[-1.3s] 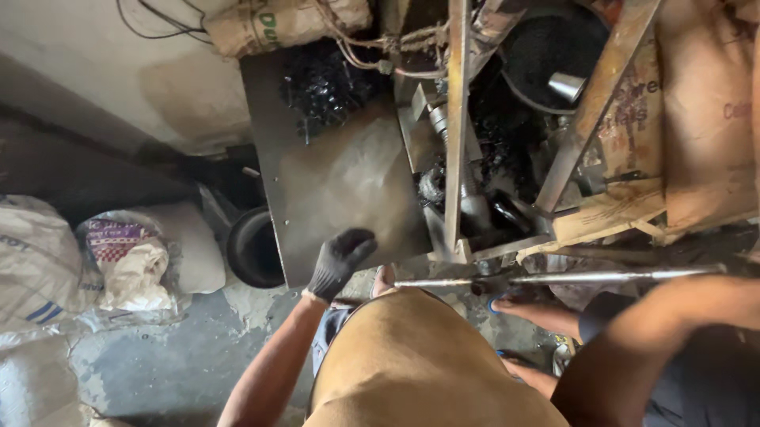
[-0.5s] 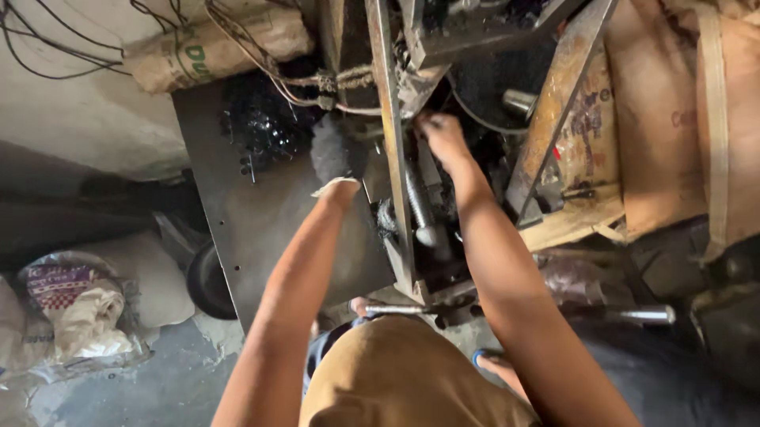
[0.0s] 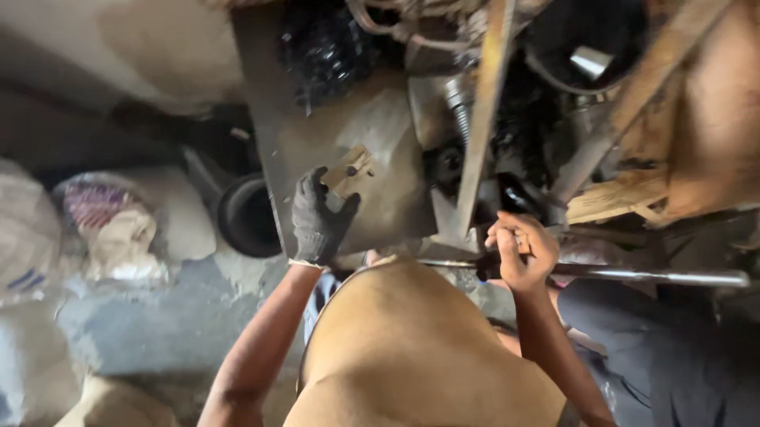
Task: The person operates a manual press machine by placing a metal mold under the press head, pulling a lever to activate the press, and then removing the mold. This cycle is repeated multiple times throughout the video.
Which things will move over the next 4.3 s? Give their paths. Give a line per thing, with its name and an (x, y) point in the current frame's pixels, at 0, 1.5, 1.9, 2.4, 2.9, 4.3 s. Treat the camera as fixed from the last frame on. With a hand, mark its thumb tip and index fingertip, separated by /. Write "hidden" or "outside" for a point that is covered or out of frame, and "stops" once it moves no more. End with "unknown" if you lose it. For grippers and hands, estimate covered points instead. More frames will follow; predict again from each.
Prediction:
metal mold block: (350, 171) (347, 181) (386, 182) (389, 188) (346, 200) (348, 197)
left hand: (356, 197)/(325, 167) (370, 206)/(335, 161) (395, 211)/(370, 146) (392, 207)/(395, 146) (345, 235)/(308, 177) (345, 233)/(301, 181)
right hand: (497, 223)/(496, 210) (710, 118)/(709, 118) (520, 203)/(523, 206) (459, 225)/(456, 218) (397, 199)/(399, 191) (398, 192)/(356, 158)

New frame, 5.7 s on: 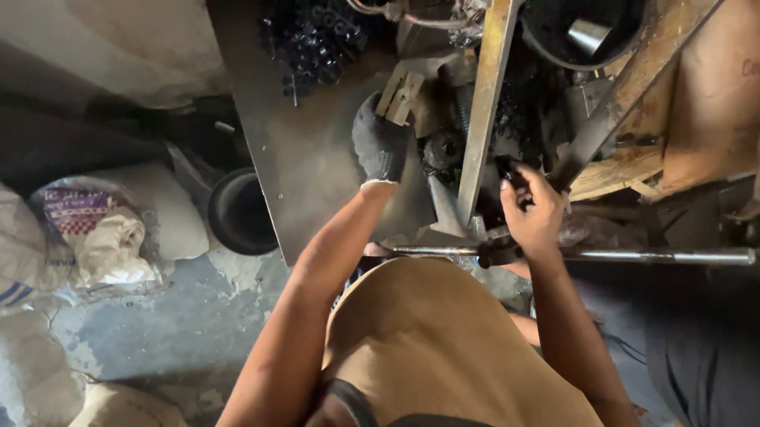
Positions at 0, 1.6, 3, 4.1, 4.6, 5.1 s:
metal mold block: (401, 94) (433, 48) stops
long steel screw handle bar: (564, 254) (564, 254) (558, 240) (481, 241) stops
press control lever with black knob: hidden hidden hidden (695, 112) (695, 112) (715, 147)
left hand: (407, 114)/(379, 96) (392, 157)/(398, 154) (401, 279)/(402, 252) (363, 285)/(345, 290) (422, 269)/(410, 264) (417, 265)/(413, 264)
right hand: (505, 182)/(514, 167) (543, 201)/(537, 191) (723, 232)/(717, 230) (604, 187)/(597, 185) (612, 186)/(603, 182) (620, 122)/(626, 108)

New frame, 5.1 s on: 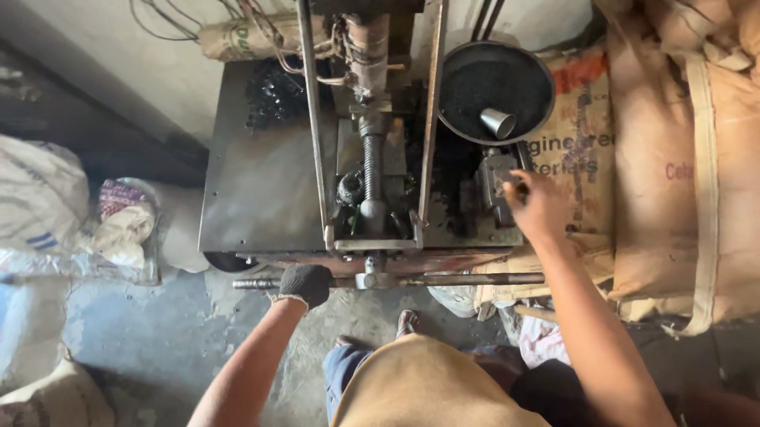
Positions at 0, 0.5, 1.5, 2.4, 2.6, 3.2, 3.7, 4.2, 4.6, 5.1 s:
press control lever with black knob: (519, 190) (507, 172) (509, 172) (507, 165) (510, 170) (510, 168) (519, 160) (535, 207) (536, 206) (530, 196)
left hand: (323, 285)/(324, 286) (324, 290)/(324, 290) (333, 294)/(324, 293) (338, 291)/(326, 292) (338, 293)/(327, 294) (340, 293)/(329, 293) (341, 286)/(328, 289) (346, 280)/(336, 278) (340, 280)/(338, 275) (294, 283)/(285, 279)
right hand: (511, 187)/(517, 174) (503, 165)/(506, 160) (504, 167)/(505, 160) (509, 161)/(507, 156) (511, 162)/(509, 157) (515, 161)/(513, 155) (529, 149)/(526, 140) (529, 203)/(529, 192) (534, 201)/(536, 184) (537, 198)/(539, 172)

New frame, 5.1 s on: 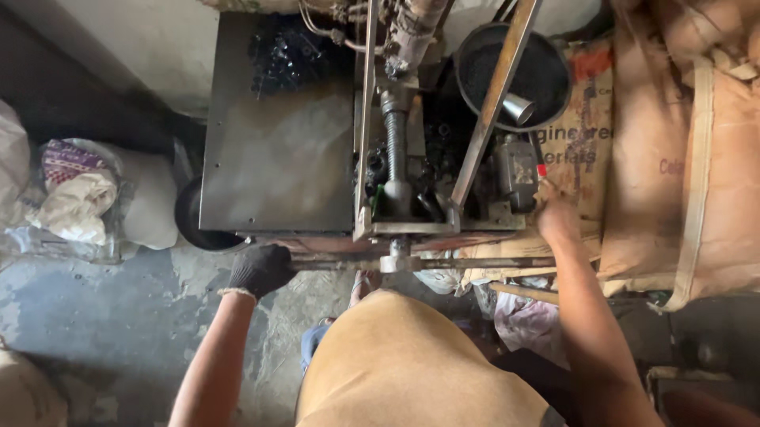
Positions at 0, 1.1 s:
right hand: (543, 196)/(547, 171) (609, 94)/(605, 80)

